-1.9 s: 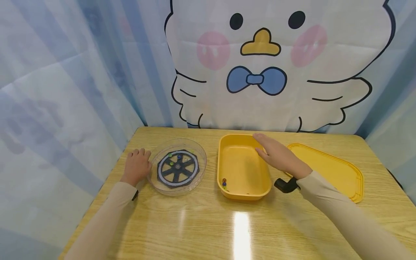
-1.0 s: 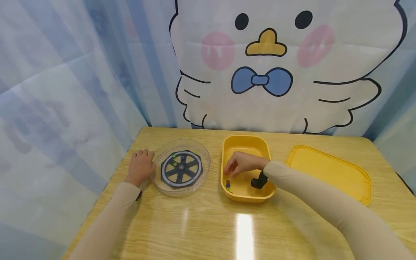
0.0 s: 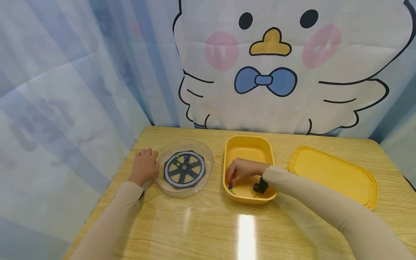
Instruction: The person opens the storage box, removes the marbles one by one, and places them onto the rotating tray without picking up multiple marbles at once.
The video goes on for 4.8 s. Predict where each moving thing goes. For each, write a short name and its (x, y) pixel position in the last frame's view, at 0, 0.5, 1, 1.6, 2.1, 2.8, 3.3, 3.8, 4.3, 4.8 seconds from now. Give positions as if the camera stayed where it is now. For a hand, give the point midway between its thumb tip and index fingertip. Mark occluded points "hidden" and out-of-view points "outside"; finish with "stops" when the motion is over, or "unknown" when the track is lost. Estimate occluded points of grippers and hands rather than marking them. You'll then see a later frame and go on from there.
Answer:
red marble: (231, 183) (230, 184) (231, 182) (230, 165) (207, 156) (184, 170) (185, 173) stops
right hand: (230, 184) (230, 184) (230, 183) (228, 166) (207, 158) (186, 169) (186, 173) (186, 174) (187, 171) (198, 166)

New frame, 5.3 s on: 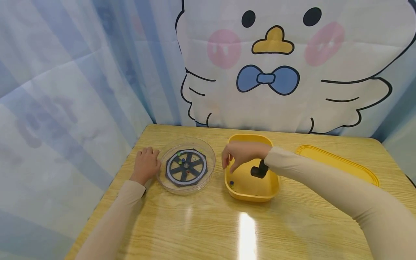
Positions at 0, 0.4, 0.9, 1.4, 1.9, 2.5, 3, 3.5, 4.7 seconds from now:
blue marble: (231, 183) (231, 183) (231, 183) (232, 183) (233, 184) (235, 176) (232, 162) (219, 152) (181, 161)
right hand: (227, 171) (233, 179) (232, 184) (232, 185) (233, 184) (234, 177) (232, 164) (220, 155) (183, 162)

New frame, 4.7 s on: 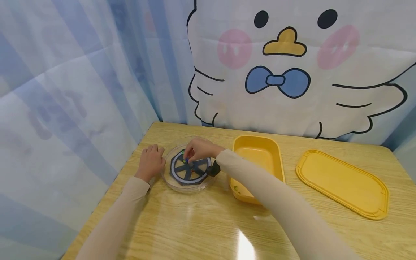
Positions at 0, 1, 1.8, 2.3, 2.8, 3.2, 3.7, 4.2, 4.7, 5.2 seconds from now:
blue marble: (187, 160) (182, 173) stops
right hand: (188, 161) (183, 174) (184, 175) (185, 169) (200, 163) (221, 164) (236, 174) (237, 181) (237, 187) (237, 190)

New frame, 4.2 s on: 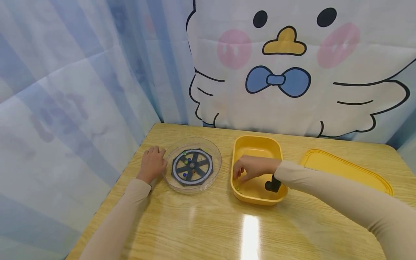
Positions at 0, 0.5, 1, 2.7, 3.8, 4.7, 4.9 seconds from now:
yellow-green marble: (237, 188) (237, 188) hidden (239, 175) (200, 152) (187, 167) (187, 168)
right hand: (238, 181) (239, 187) (239, 191) (238, 177) (201, 153) (187, 167) (187, 168)

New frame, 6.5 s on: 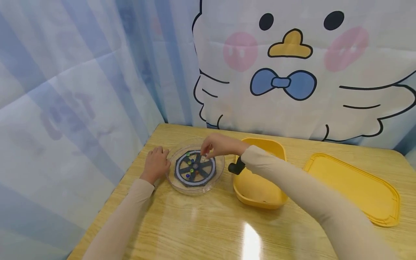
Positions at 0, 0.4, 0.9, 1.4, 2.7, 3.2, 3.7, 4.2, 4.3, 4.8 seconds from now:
clear greenish marble: hidden hidden hidden hidden (243, 192) (243, 192) (242, 191) (242, 191) (242, 190) (241, 175)
right hand: (205, 158) (228, 169) (244, 187) (245, 195) (243, 192) (241, 194) (241, 194) (242, 191) (242, 189) (240, 177)

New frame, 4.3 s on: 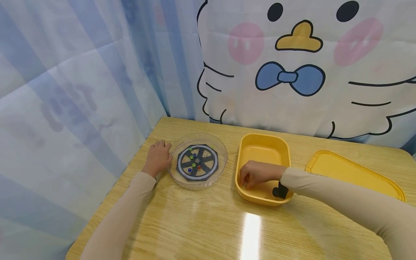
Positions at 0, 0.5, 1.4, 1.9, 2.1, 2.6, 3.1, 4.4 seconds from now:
clear greenish marble: (244, 186) (244, 172) (212, 144) (202, 143) (201, 144) (202, 147) (204, 150) hidden
right hand: (244, 186) (243, 174) (213, 145) (203, 143) (203, 145) (203, 148) (204, 150) (255, 174)

